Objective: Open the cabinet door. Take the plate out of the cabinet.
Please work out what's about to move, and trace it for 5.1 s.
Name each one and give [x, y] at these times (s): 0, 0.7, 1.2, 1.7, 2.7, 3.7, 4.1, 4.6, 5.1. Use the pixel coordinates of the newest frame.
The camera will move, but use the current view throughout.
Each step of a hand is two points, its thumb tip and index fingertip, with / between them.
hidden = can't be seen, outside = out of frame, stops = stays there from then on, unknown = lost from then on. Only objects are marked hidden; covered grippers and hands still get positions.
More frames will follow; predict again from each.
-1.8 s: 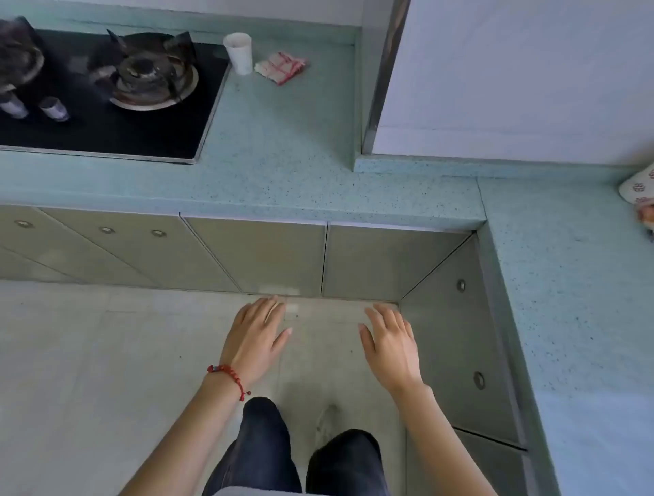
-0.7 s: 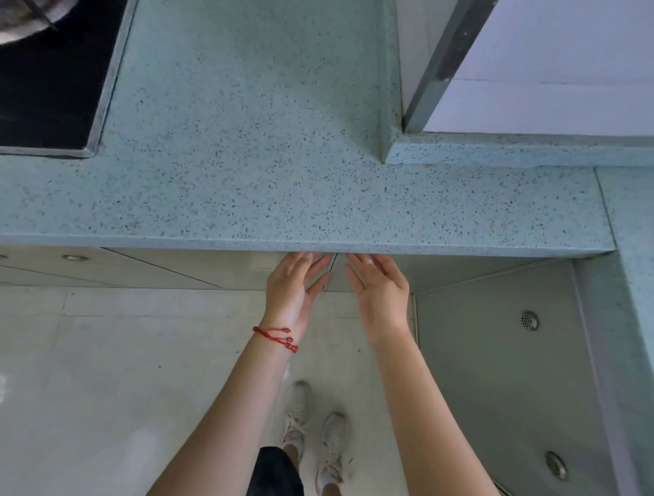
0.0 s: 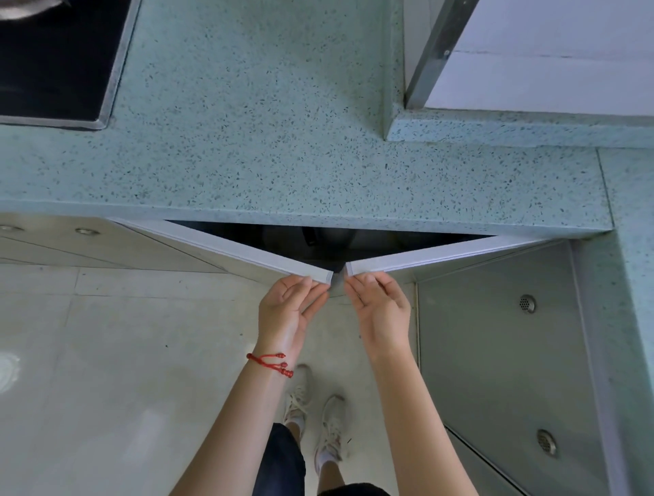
olive cabinet door: [237, 254] [210, 274] [203, 291] [196, 287] [205, 292] stops
olive cabinet door: [434, 260] [451, 293] [466, 326] [474, 338] [425, 293] stops
left hand: [310, 276]/[311, 277] [268, 360]/[260, 373] [209, 419]/[196, 434] [150, 449]/[147, 471] outside/[200, 479] [271, 336]/[262, 309] [274, 294]/[267, 275] [279, 272]/[274, 256] [273, 258]/[266, 246]
right hand: [360, 277]/[364, 275] [398, 366]/[409, 374] [467, 443]/[474, 451] [514, 486]/[515, 490] outside/[376, 489] [329, 330]/[336, 308] [325, 290]/[330, 275] [318, 269]/[322, 256] [315, 256]/[321, 246]

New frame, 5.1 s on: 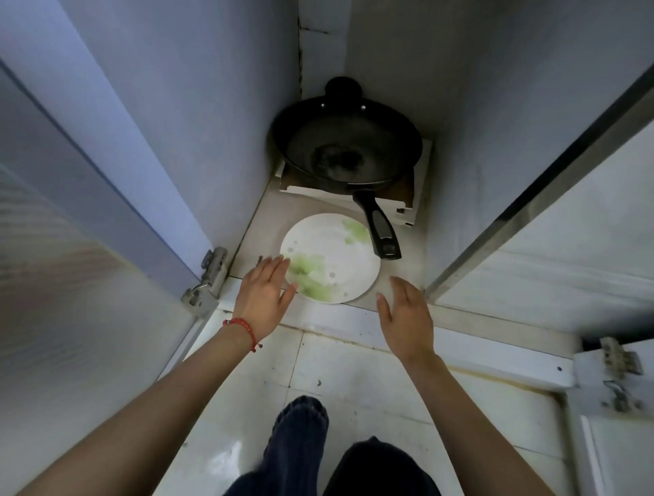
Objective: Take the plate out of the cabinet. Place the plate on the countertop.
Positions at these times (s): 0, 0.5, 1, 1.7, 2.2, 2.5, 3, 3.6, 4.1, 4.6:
white plate with green flowers: [330, 258] [330, 258] [330, 262] [330, 269] [323, 284] [320, 309] [325, 391] hidden hidden hidden
left hand: [293, 282]/[285, 258] [288, 267]/[276, 260] [286, 281]/[286, 274] [287, 289]/[287, 278] [276, 307]/[277, 296] [265, 340]/[266, 327] [233, 449]/[239, 421] unknown
right hand: [380, 294]/[393, 277] [369, 280]/[371, 290] [367, 289]/[366, 287] [367, 297]/[364, 285] [367, 314]/[363, 301] [371, 347]/[370, 333] [405, 454]/[403, 424] unknown

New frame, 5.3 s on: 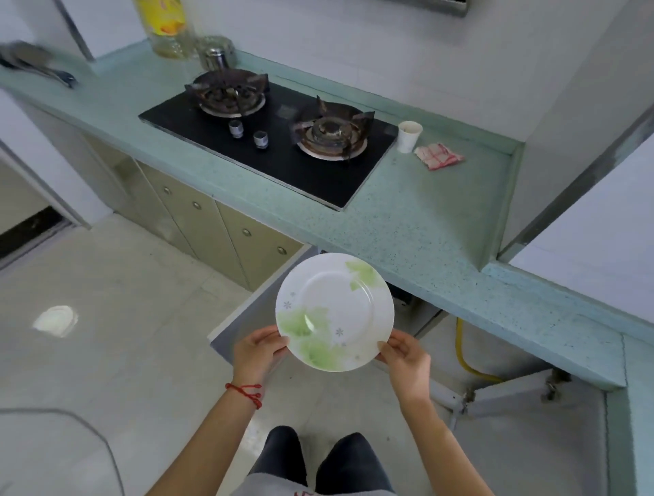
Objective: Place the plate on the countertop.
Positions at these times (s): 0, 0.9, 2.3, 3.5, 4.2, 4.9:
white plate with green flowers: [335, 312] [131, 406] outside outside outside [29, 114]
left hand: [288, 340]/[288, 329] [111, 480]/[98, 470] outside outside outside [6, 124]/[20, 123]
right hand: [381, 344]/[380, 331] [204, 378]/[193, 368] [1, 276]/outside outside [14, 152]/[7, 143] [41, 141]/[45, 134]

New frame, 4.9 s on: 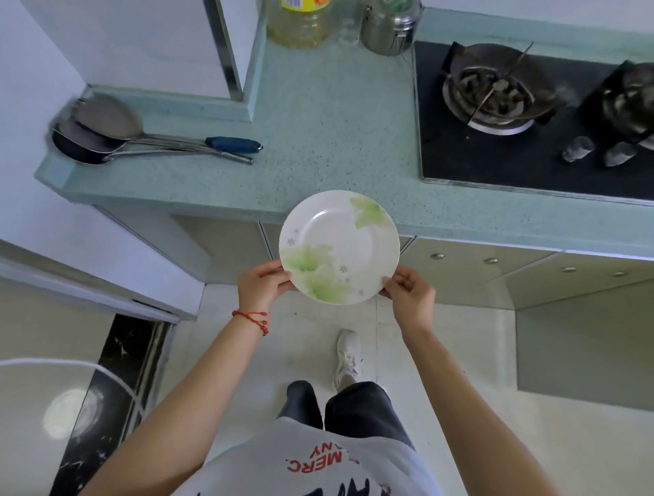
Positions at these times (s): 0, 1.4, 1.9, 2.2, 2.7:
white plate with green flowers: [339, 248] [354, 108] [354, 98] stops
left hand: [290, 276]/[291, 262] [316, 134]/[314, 128] [318, 122]/[316, 116] stops
right hand: [385, 281]/[385, 269] [388, 137]/[389, 124] [386, 127]/[386, 115] [385, 127]/[386, 120] [398, 125]/[402, 124]

